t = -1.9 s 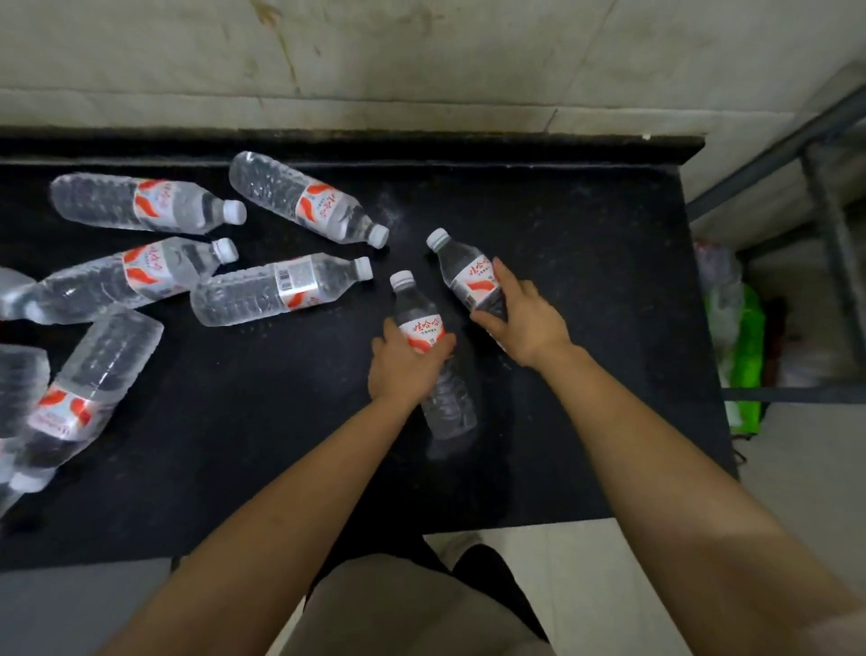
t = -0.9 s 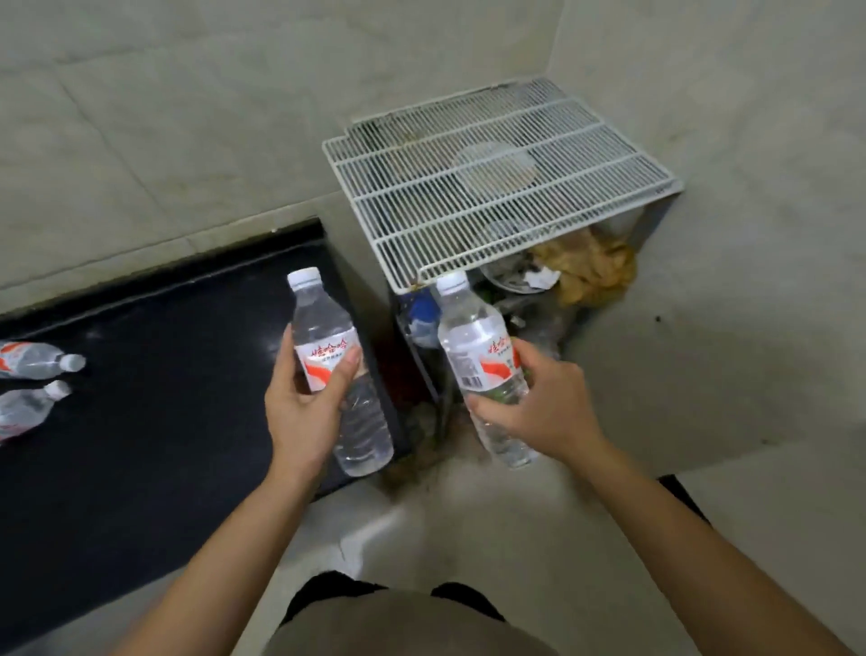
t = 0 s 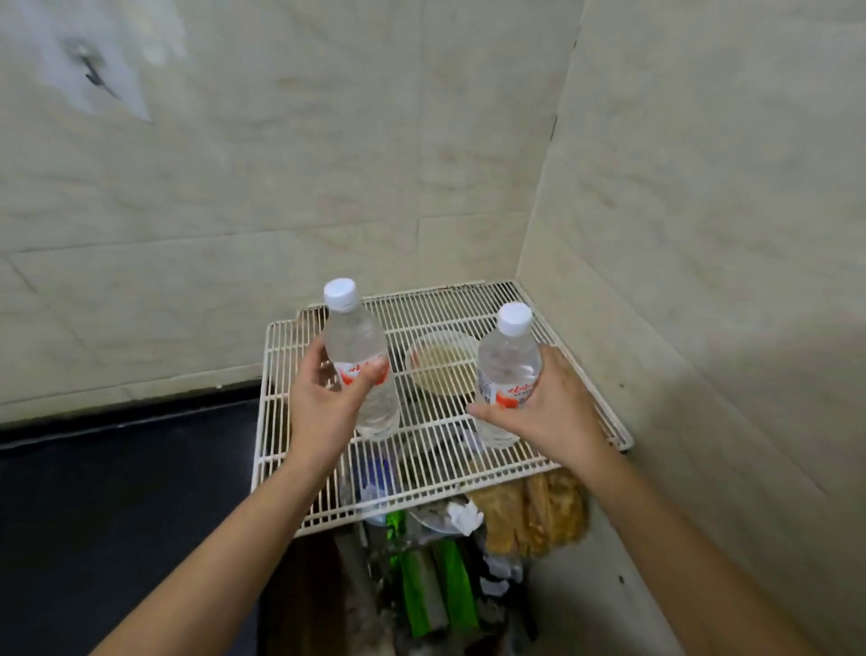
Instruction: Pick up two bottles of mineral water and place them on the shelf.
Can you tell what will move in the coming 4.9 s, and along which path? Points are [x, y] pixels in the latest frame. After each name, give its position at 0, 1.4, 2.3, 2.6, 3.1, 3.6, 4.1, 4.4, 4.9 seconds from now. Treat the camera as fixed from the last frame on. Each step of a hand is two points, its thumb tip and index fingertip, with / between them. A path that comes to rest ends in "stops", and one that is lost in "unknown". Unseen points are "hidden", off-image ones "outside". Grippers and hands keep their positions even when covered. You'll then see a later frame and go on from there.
clear water bottle with white cap: [360, 363] [368, 257] stops
clear water bottle with white cap: [505, 377] [408, 252] stops
left hand: [386, 364]/[354, 339] [385, 249]/[372, 236] [372, 251]/[338, 225] [275, 192]/[237, 157] outside unknown
right hand: [469, 408]/[512, 354] [385, 260]/[414, 231] [418, 269]/[433, 222] [412, 185]/[436, 137] [72, 454]/[77, 392] outside outside outside outside

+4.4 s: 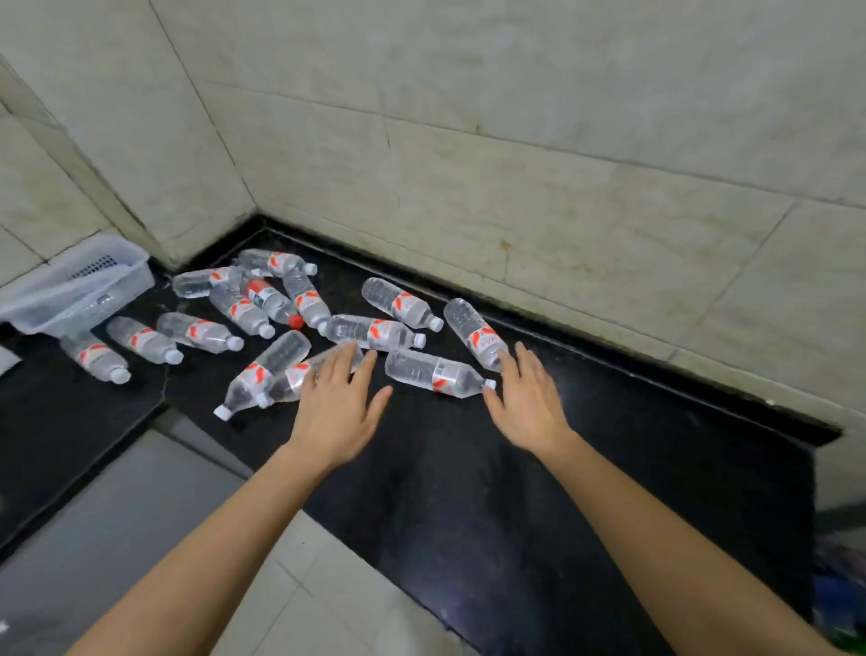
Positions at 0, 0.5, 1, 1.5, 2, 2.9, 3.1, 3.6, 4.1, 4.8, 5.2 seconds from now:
clear water bottle with white cap: [437, 373] [437, 373] [437, 373] [456, 333] [476, 336] [789, 498] outside hidden outside outside outside
clear water bottle with white cap: [476, 334] [476, 334] [476, 335] [530, 344] [534, 357] outside outside hidden hidden outside outside
left hand: [387, 384]/[368, 352] [451, 368]/[449, 343] [456, 391]/[461, 361] [467, 340]/[456, 311] [486, 350]/[482, 312] [833, 529]/outside outside unknown
right hand: [488, 385]/[507, 350] [500, 369]/[522, 354] [497, 370]/[509, 358] [545, 334]/[557, 317] [521, 370]/[551, 326] outside outside unknown

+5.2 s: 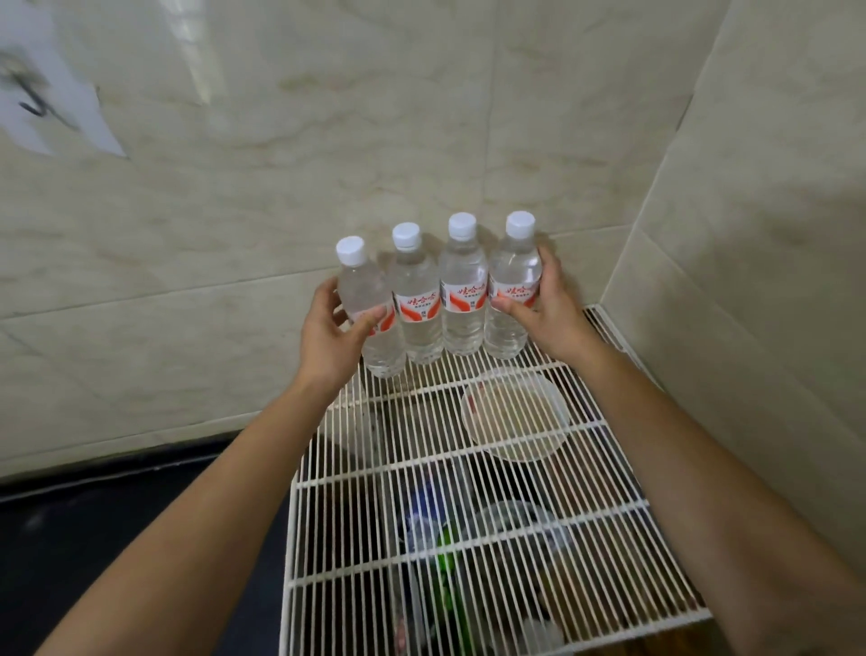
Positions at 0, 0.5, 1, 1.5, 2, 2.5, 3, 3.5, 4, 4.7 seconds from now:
left hand: [383, 311]/[349, 276] [388, 306]/[350, 264] [175, 458]/[102, 425] outside outside outside outside outside outside outside
right hand: [491, 302]/[525, 243] [490, 298]/[535, 230] [282, 384]/[300, 313] outside outside outside outside outside outside outside

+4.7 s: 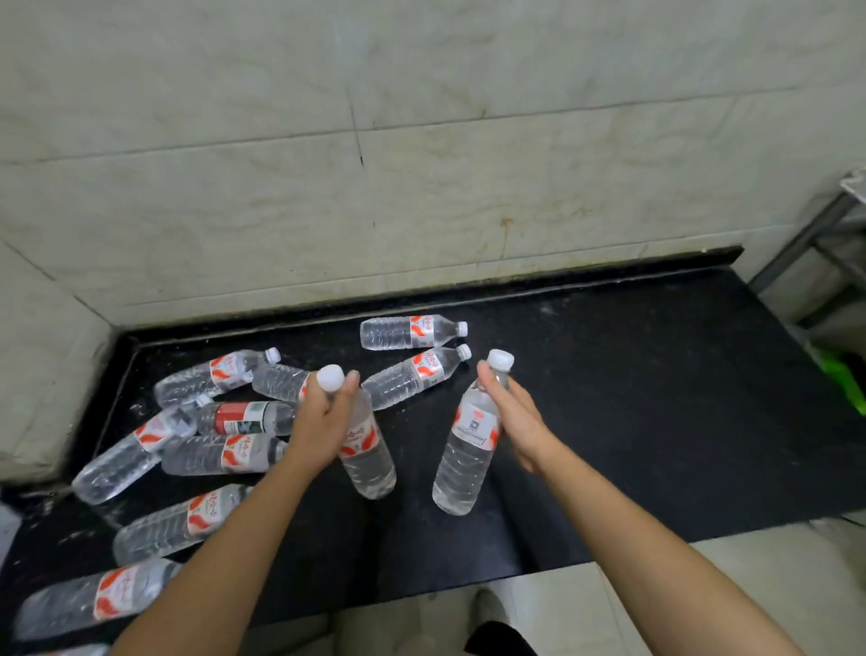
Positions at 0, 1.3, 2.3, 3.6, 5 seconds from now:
clear water bottle with white cap: [359, 436] outside outside outside outside
clear water bottle with white cap: [471, 436] outside outside outside outside
left hand: [357, 376]/[348, 384] outside outside outside outside
right hand: [474, 371]/[468, 386] outside outside outside outside

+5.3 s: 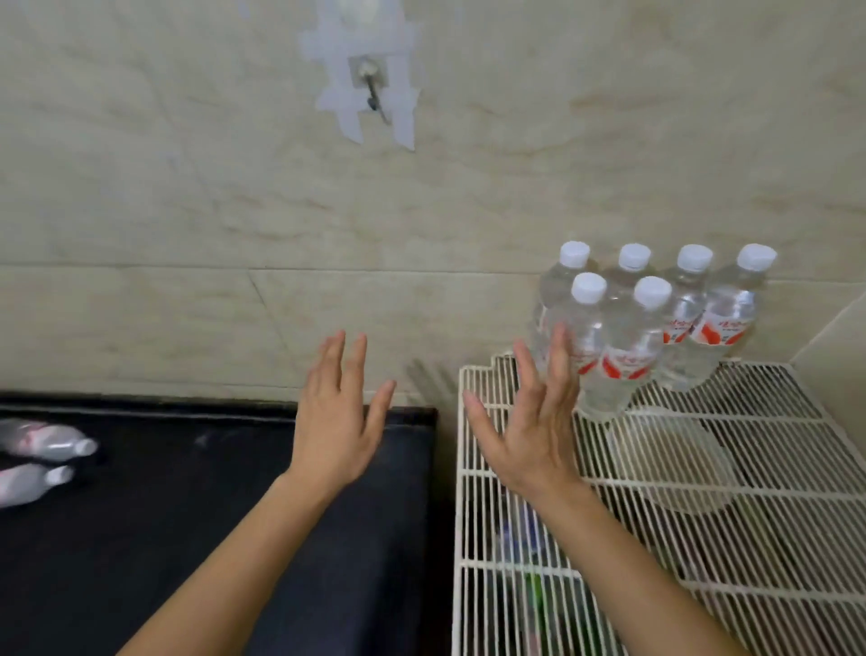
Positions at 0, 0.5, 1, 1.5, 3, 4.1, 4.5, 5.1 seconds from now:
clear water bottle with white cap: [27, 483] [27, 483] [27, 483] [27, 483] outside outside outside outside
clear water bottle with white cap: [43, 440] [43, 440] [43, 440] [43, 440] outside outside outside outside
left hand: [387, 383]/[356, 340] outside outside outside outside outside outside outside
right hand: [470, 388]/[520, 338] outside outside outside/[29, 444] outside/[16, 545] outside outside outside

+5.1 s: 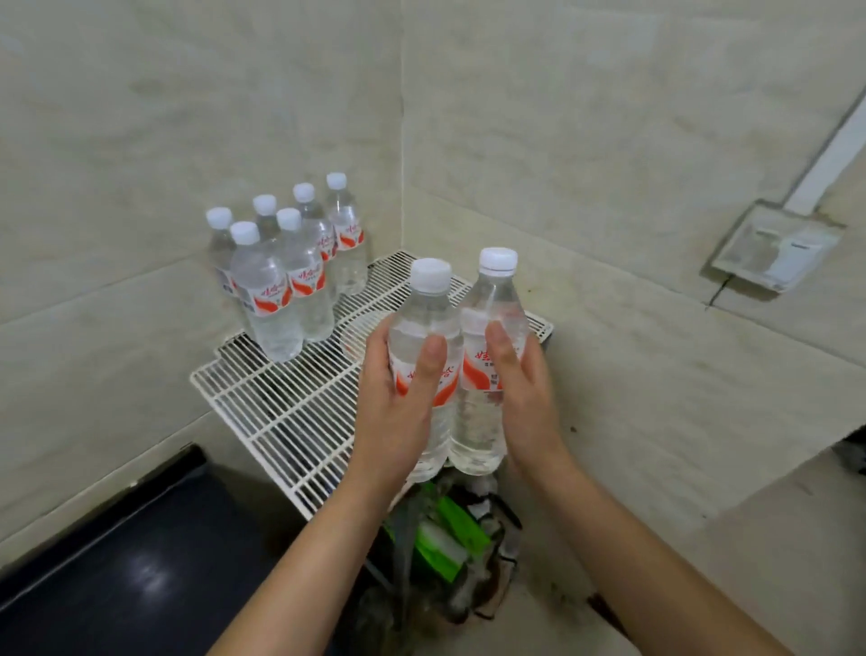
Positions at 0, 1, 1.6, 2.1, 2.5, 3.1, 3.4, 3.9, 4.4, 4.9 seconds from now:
clear water bottle with white cap: [424, 369] [380, 248] [363, 228] [354, 236] [357, 233] hidden hidden hidden hidden hidden
clear water bottle with white cap: [487, 361] [401, 236] [388, 223] [380, 222] [381, 224] hidden hidden hidden hidden hidden
left hand: [441, 335]/[421, 309] [384, 243]/[348, 218] [355, 204]/[342, 181] [340, 216]/[326, 193] [322, 189]/[290, 163] outside unknown
right hand: [482, 327]/[480, 314] [388, 237]/[380, 226] [363, 208]/[354, 191] [354, 208]/[345, 184] [364, 177]/[373, 147] outside unknown

